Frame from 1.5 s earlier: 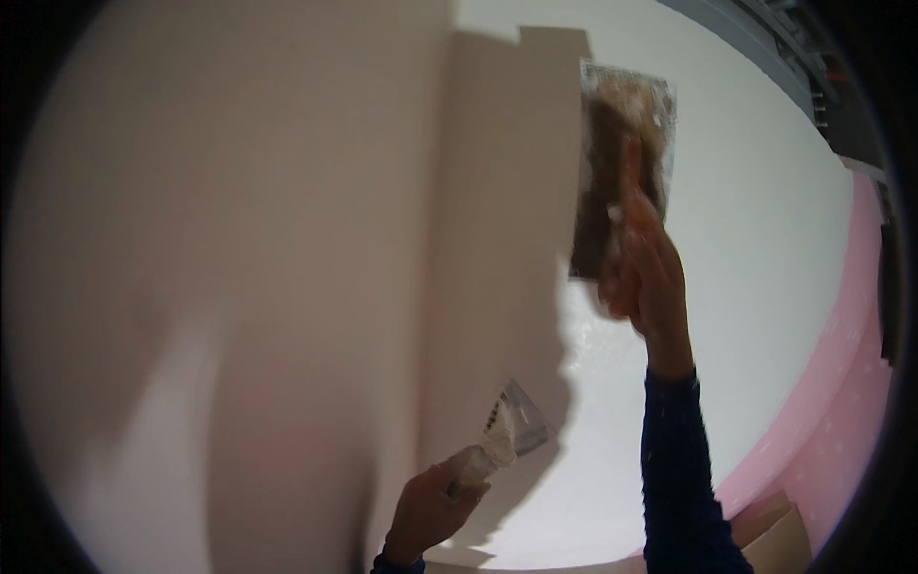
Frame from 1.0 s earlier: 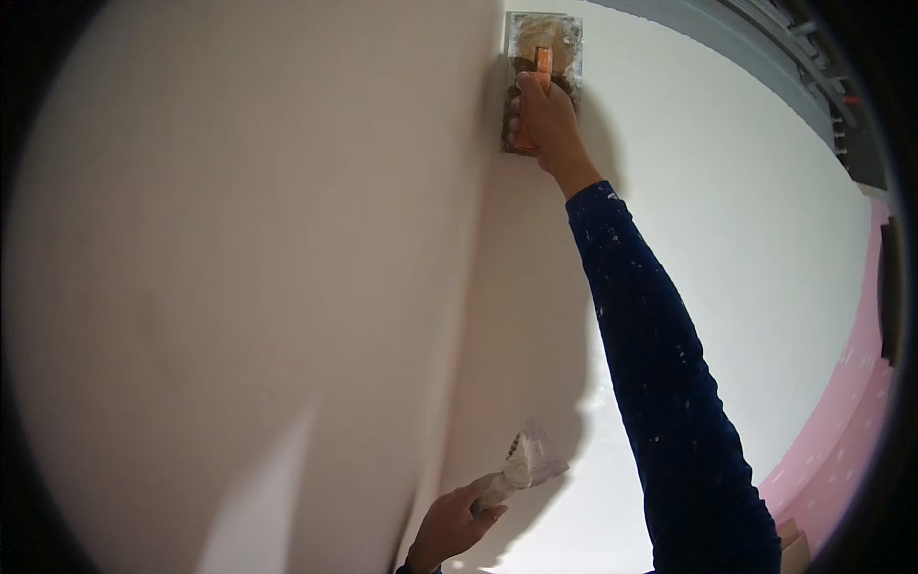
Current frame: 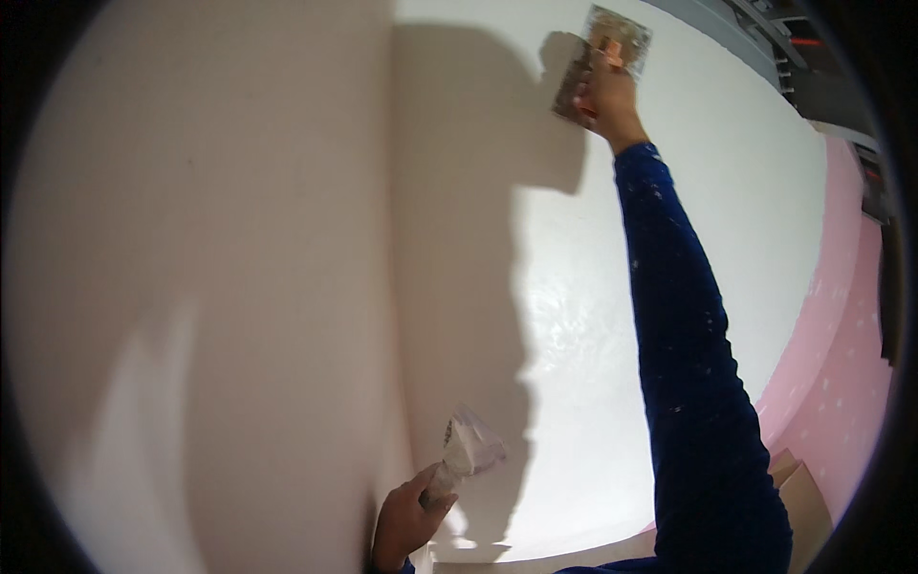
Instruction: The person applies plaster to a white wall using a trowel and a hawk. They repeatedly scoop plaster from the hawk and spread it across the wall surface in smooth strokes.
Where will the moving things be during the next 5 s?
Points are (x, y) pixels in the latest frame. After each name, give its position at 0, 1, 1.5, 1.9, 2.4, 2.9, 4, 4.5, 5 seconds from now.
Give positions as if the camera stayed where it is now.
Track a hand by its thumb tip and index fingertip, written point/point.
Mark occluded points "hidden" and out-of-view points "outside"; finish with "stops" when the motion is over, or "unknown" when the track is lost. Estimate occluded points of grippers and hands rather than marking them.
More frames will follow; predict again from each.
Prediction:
rectangular plastering trowel with orange handle: (602, 70) (437, 44) (545, 30) (594, 76) (429, 63) (530, 59) (441, 113) (580, 121) (471, 105)
plaster-covered putty knife: (460, 455) (486, 459) (455, 480) (452, 480) (471, 470) (464, 476) (485, 475) (478, 473) (478, 470)
left hand: (458, 499)/(441, 468) (482, 501)/(470, 475) (451, 519)/(437, 496) (441, 516)/(435, 499) (461, 512)/(453, 488) (457, 513)/(447, 492) (477, 517)/(462, 489) stops
right hand: (591, 51)/(588, 64) (405, 43)/(408, 52) (513, 10)/(519, 20) (579, 61)/(574, 73) (398, 62)/(399, 71) (508, 51)/(511, 53) (416, 112)/(419, 116) (576, 108)/(571, 115) (449, 103)/(450, 113)

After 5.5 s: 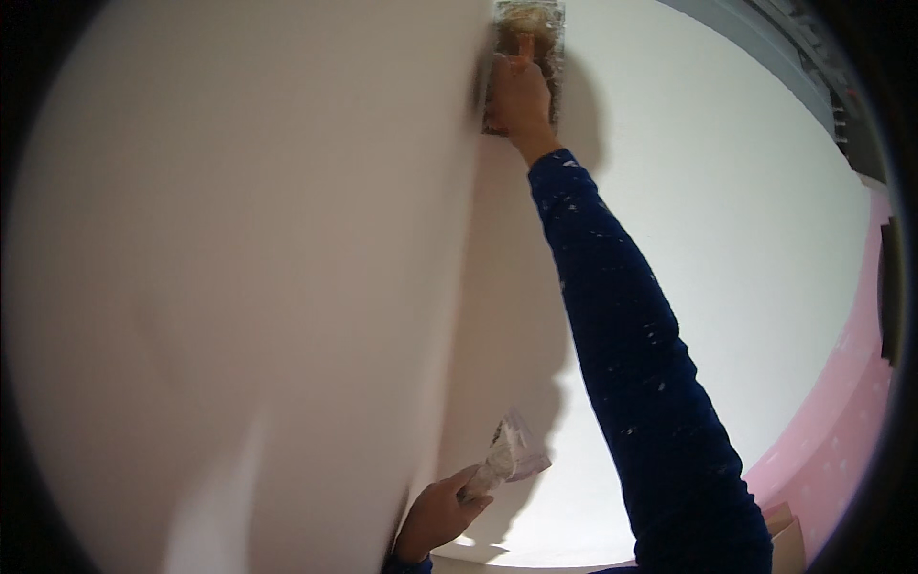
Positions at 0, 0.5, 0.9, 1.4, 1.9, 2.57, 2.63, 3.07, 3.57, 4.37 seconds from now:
rectangular plastering trowel with orange handle: (524, 67) (641, 68) (674, 90) (520, 79) (592, 80) (559, 85) (544, 76) (519, 74) (678, 125) (524, 99)
right hand: (488, 63)/(497, 68) (608, 80)/(641, 46) (655, 92)/(653, 95) (485, 81)/(482, 83) (542, 64)/(549, 63) (542, 83)/(534, 94) (523, 74)/(516, 86) (484, 69)/(483, 74) (652, 105)/(651, 109) (491, 101)/(489, 111)

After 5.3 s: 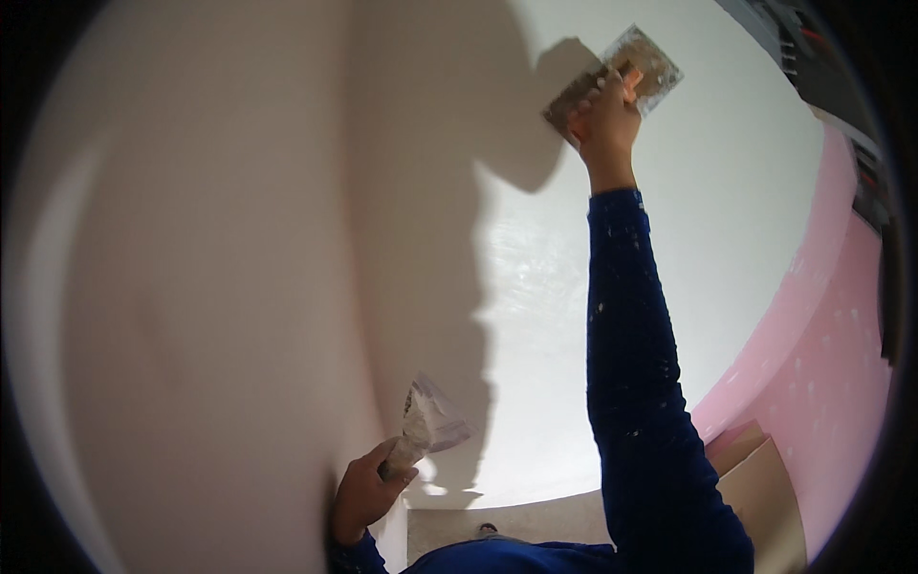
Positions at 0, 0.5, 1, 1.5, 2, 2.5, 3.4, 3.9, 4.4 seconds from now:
rectangular plastering trowel with orange handle: (614, 90) (621, 339) (560, 376) (417, 331) (455, 419) (416, 361) (405, 381) (510, 288) (393, 123)
plaster-covered putty knife: (420, 429) (436, 439) (455, 476) (428, 447) (375, 431) (372, 437) (383, 446) (388, 420) (402, 422)
left hand: (419, 473)/(402, 441) (414, 480)/(407, 454) (429, 510)/(421, 477) (407, 481)/(400, 465) (382, 469)/(369, 452) (376, 474)/(360, 452) (378, 477)/(368, 450) (386, 463)/(368, 436) (401, 467)/(385, 439)
right hand: (610, 74)/(600, 81) (632, 374)/(617, 386) (569, 374)/(548, 378) (439, 321)/(426, 343) (474, 420)/(478, 425) (439, 418)/(438, 433) (418, 437)/(422, 444) (494, 362)/(485, 370) (375, 147)/(373, 172)

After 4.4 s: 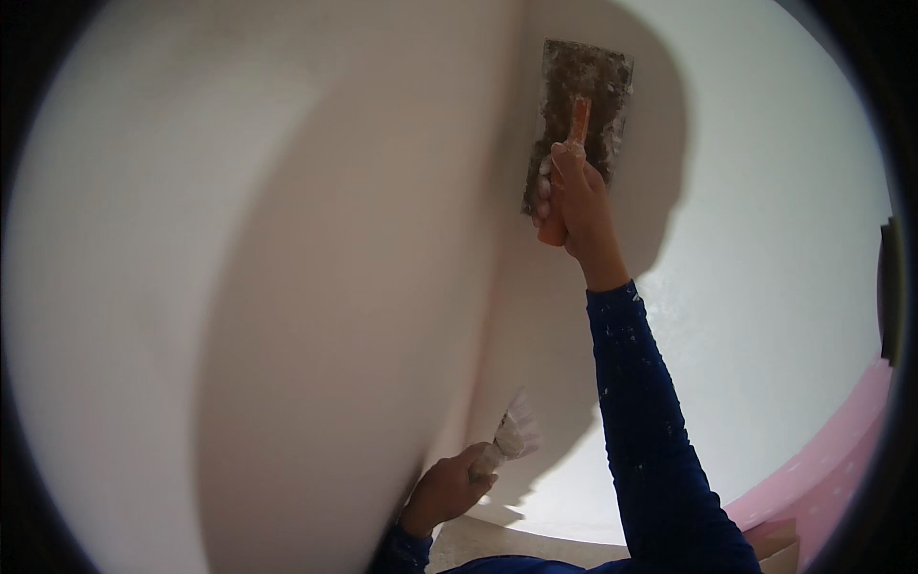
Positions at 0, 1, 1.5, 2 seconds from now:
rectangular plastering trowel with orange handle: (578, 131) (679, 170) (563, 65) (533, 66)
right hand: (558, 150)/(550, 176) (684, 174)/(668, 188) (548, 78)/(540, 103) (510, 68)/(506, 92)

